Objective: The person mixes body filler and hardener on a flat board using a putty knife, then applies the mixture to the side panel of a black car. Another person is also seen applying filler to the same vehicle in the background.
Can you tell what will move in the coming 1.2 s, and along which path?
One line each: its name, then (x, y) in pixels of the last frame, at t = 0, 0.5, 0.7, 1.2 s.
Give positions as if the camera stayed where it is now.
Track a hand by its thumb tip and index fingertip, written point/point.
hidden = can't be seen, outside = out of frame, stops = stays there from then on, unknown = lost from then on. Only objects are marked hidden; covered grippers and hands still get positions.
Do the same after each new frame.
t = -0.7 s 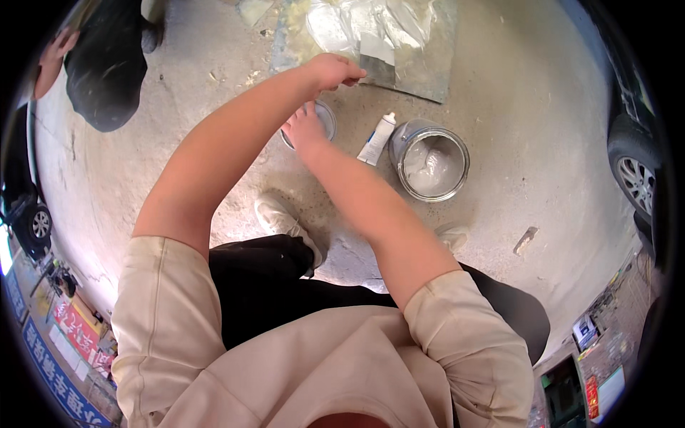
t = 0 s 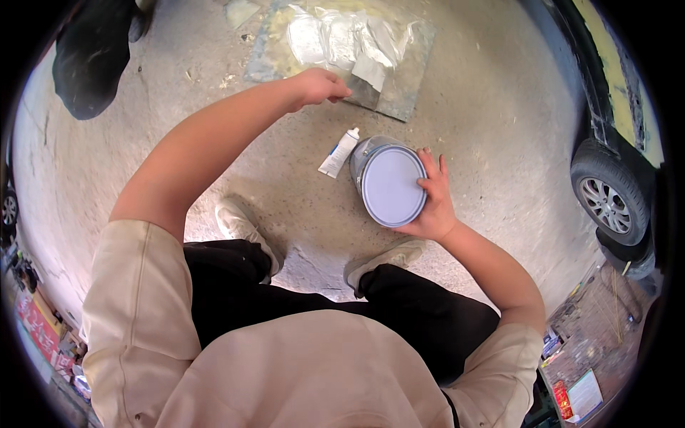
left hand: (350, 94)/(341, 99) (346, 97)/(339, 99) (345, 98)/(339, 102) (342, 105)/(336, 107)
right hand: (393, 221)/(417, 180) (407, 227)/(415, 178) (372, 215)/(363, 160) (381, 213)/(369, 162)

